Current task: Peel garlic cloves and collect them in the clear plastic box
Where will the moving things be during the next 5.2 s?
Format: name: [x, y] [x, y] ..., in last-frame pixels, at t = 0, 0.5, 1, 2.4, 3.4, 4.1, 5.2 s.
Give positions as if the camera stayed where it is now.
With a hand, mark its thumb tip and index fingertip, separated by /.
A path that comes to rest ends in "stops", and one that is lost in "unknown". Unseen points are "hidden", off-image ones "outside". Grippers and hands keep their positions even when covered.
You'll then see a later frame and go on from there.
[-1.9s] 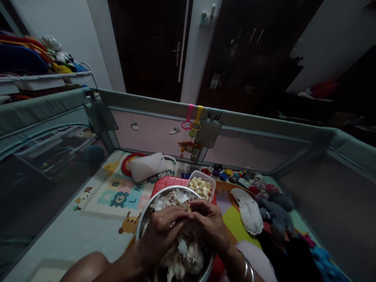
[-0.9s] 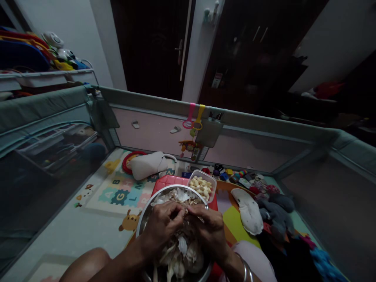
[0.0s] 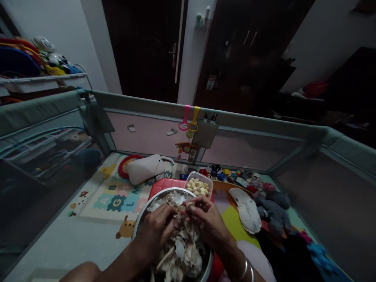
garlic clove: [188, 207] [185, 212] stops
left hand: [173, 217]/[176, 220] [180, 216]/[186, 213] [180, 215]/[185, 216] [178, 216]/[185, 213] [181, 218]/[185, 221] [180, 216]/[182, 222] [178, 216]/[181, 222]
right hand: [190, 206]/[192, 202] [184, 217]/[183, 212] [184, 217]/[181, 214] [187, 214]/[188, 209] [188, 216]/[185, 212] [185, 219]/[183, 206] [184, 219]/[183, 210]

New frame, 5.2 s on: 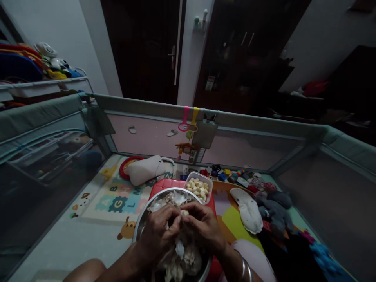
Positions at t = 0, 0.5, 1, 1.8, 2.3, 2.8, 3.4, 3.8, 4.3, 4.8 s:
garlic clove: [184, 214] [194, 208] [182, 212] [193, 204] [183, 210] [183, 212] hidden hidden hidden hidden
left hand: [178, 215]/[181, 221] [173, 210]/[171, 217] [178, 215]/[184, 214] [182, 215]/[180, 225] [179, 212]/[185, 208] [177, 215]/[181, 214] [171, 203]/[174, 205] [165, 198]/[167, 198] [168, 221]/[173, 225] [170, 223]/[173, 222]
right hand: [183, 217]/[183, 209] [191, 210]/[192, 208] [186, 216]/[182, 210] [195, 205]/[194, 204] [186, 214]/[186, 205] [184, 217]/[183, 210] [206, 185]/[207, 178] [196, 207]/[194, 207] [191, 216]/[189, 217] [184, 218]/[179, 217]

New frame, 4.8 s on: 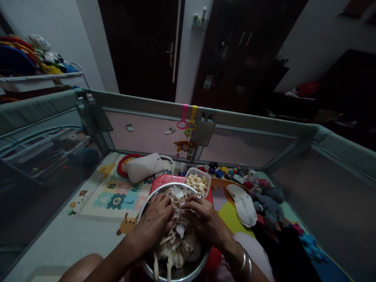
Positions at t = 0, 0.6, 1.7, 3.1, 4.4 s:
garlic clove: hidden [180, 209] [180, 207] [188, 203] [187, 199]
left hand: [171, 216]/[174, 215] [176, 209]/[179, 211] [176, 209]/[181, 208] [172, 203]/[173, 210] [177, 208]/[182, 213]
right hand: [185, 210]/[180, 209] [182, 208]/[179, 211] [182, 208]/[178, 203] [190, 203]/[187, 198] [192, 197]/[189, 195]

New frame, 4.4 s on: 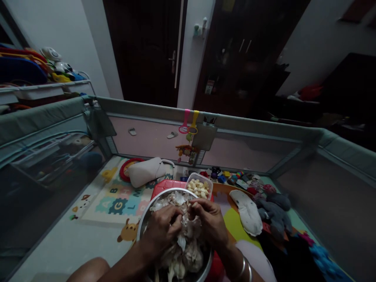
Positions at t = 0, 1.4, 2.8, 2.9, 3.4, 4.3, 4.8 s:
garlic clove: [189, 206] [182, 211] [189, 205] [188, 206] [184, 212] [184, 212] [188, 204]
left hand: [179, 214]/[183, 220] [180, 213]/[184, 216] [178, 215]/[180, 218] [179, 214]/[184, 212] [180, 214]/[185, 215] [180, 212]/[183, 218] [175, 213]/[181, 214]
right hand: [194, 204]/[190, 202] [184, 216]/[181, 211] [193, 205]/[190, 203] [191, 207]/[188, 205] [185, 211]/[185, 213] [185, 216]/[184, 215] [194, 200]/[193, 197]

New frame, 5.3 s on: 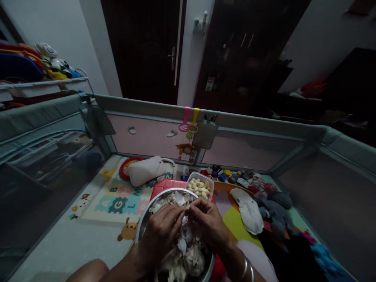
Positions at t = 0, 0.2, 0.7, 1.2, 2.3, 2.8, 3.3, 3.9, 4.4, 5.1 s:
left hand: [181, 216]/[190, 212] [182, 216]/[190, 212] [181, 215]/[184, 221] [181, 213]/[184, 220] [174, 216]/[180, 213] [169, 215]/[169, 219] [165, 209]/[169, 211] [169, 214]/[174, 213] [174, 223]/[174, 225] [179, 218]/[177, 220]
right hand: [191, 206]/[191, 210] [189, 208]/[190, 213] [186, 211]/[186, 220] [188, 210]/[185, 208] [211, 185]/[211, 180] [189, 211]/[185, 210] [181, 235]/[177, 230] [194, 211]/[190, 212] [193, 223]/[191, 226] [186, 213]/[184, 211]

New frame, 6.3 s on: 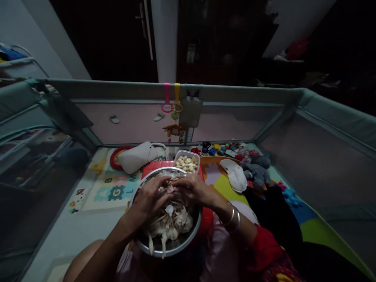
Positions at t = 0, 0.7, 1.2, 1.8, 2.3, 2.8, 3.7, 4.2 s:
left hand: [170, 192]/[172, 179] [169, 192]/[174, 179] [167, 192]/[175, 176] [166, 192]/[170, 173] [168, 187]/[174, 183] [167, 189]/[175, 185] [166, 184]/[170, 188] [164, 184]/[167, 189]
right hand: [175, 189]/[169, 189] [174, 191]/[168, 187] [174, 191]/[170, 187] [174, 192]/[170, 186] [175, 189]/[171, 184] [175, 189]/[170, 185] [176, 184]/[173, 181] [171, 188]/[168, 179]

